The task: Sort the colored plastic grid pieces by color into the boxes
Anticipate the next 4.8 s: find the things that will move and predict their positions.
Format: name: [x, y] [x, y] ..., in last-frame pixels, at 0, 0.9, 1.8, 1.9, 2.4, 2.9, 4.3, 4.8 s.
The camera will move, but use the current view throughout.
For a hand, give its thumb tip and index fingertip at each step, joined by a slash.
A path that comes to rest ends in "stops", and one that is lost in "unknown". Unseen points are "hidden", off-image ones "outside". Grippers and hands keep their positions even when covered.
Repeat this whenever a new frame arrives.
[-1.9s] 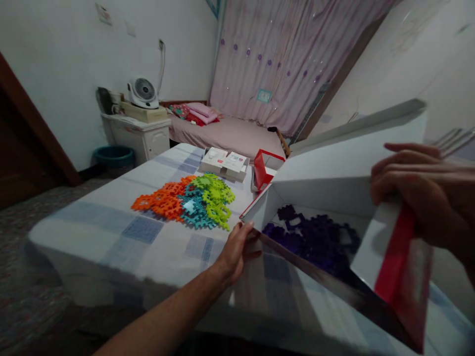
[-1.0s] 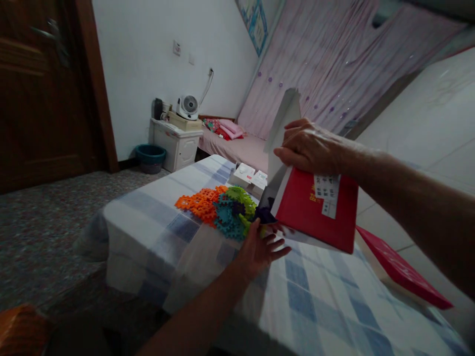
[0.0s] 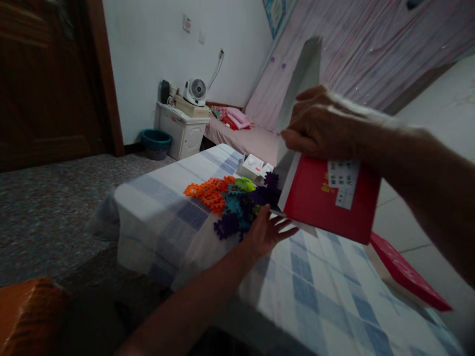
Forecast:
red shoebox with hinged lid: [321, 178] [352, 196] [440, 275] [459, 287] outside [459, 325] [357, 228] [357, 228]
flat magenta box lid: [407, 271] [407, 271] [407, 271] [407, 271] [407, 271] [407, 271] [407, 271] outside
bunch of purple grid pieces: [246, 210] [221, 206] stops
left hand: [273, 208]/[282, 212] [297, 222]/[302, 220] [300, 236]/[298, 239] [303, 237]/[299, 241] [296, 217]/[294, 215] [289, 228]/[292, 221] [296, 266]/[307, 263] [298, 267]/[309, 263]
right hand: [278, 141]/[303, 151] [307, 135]/[329, 156] [382, 221]/[428, 247] [396, 230]/[442, 261] outside outside unknown

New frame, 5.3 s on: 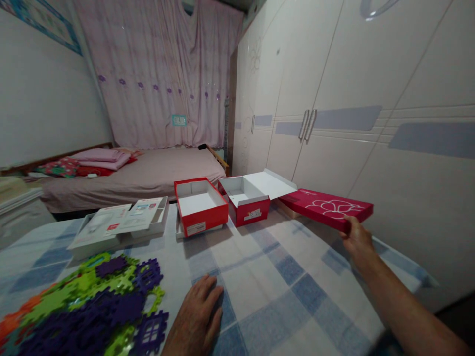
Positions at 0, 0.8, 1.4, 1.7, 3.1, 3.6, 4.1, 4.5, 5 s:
flat magenta box lid: [325, 207] [328, 197] [269, 193] [271, 200] stops
shallow beige box tray: [289, 211] [289, 211] [289, 211] [289, 211] hidden outside [164, 311] [62, 347] outside
bunch of yellow grid pieces: hidden hidden [298, 203] [298, 203] hidden [330, 330] [147, 316] [85, 351] outside
left hand: [219, 308]/[223, 290] [218, 309]/[223, 290] [216, 310]/[222, 290] [217, 310]/[222, 290] [214, 336]/[222, 317] [203, 353]/[204, 313] outside/[141, 345] outside [122, 354]/outside
right hand: [342, 217]/[351, 221] [335, 214]/[340, 217] [270, 216]/[271, 208] [290, 220]/[288, 208] unknown

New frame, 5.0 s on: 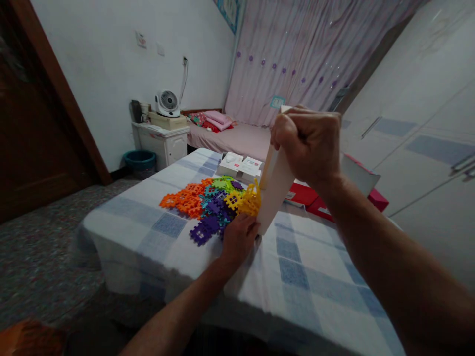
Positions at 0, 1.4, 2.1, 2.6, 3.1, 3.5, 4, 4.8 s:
shallow beige box tray: [275, 178] [405, 315] outside [406, 237] stops
bunch of purple grid pieces: [215, 216] [215, 216] [215, 216] [215, 216] [215, 216] [215, 216] [215, 216] [221, 229]
bunch of yellow grid pieces: [246, 200] [250, 212] [250, 212] [250, 212] [250, 212] [250, 212] [250, 212] [261, 216]
bunch of orange grid pieces: [187, 199] [187, 199] [187, 199] [187, 199] [187, 199] [187, 199] [192, 198] [224, 200]
left hand: [255, 223]/[256, 230] [314, 271]/[315, 272] [319, 270]/[328, 274] [317, 270]/[322, 276] [316, 273]/[317, 275] [315, 262]/[318, 259] [186, 192]/[178, 187] [261, 212]/[258, 196]
right hand: [273, 115]/[281, 150] outside outside [415, 250]/[423, 256] [402, 250]/[403, 248] [338, 236]/[336, 232] [314, 233]/[307, 231] [313, 233]/[305, 231]

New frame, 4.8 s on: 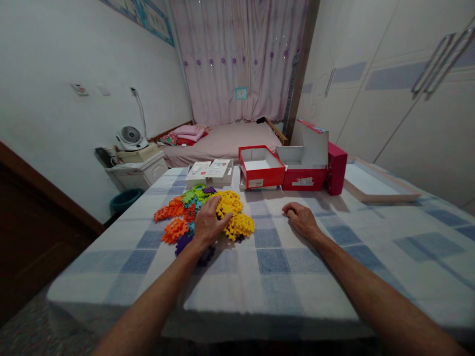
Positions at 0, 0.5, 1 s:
bunch of yellow grid pieces: [234, 215] [251, 204] [256, 208]
left hand: [229, 212]/[222, 197] [284, 220]/[284, 203] [207, 186]/[203, 185]

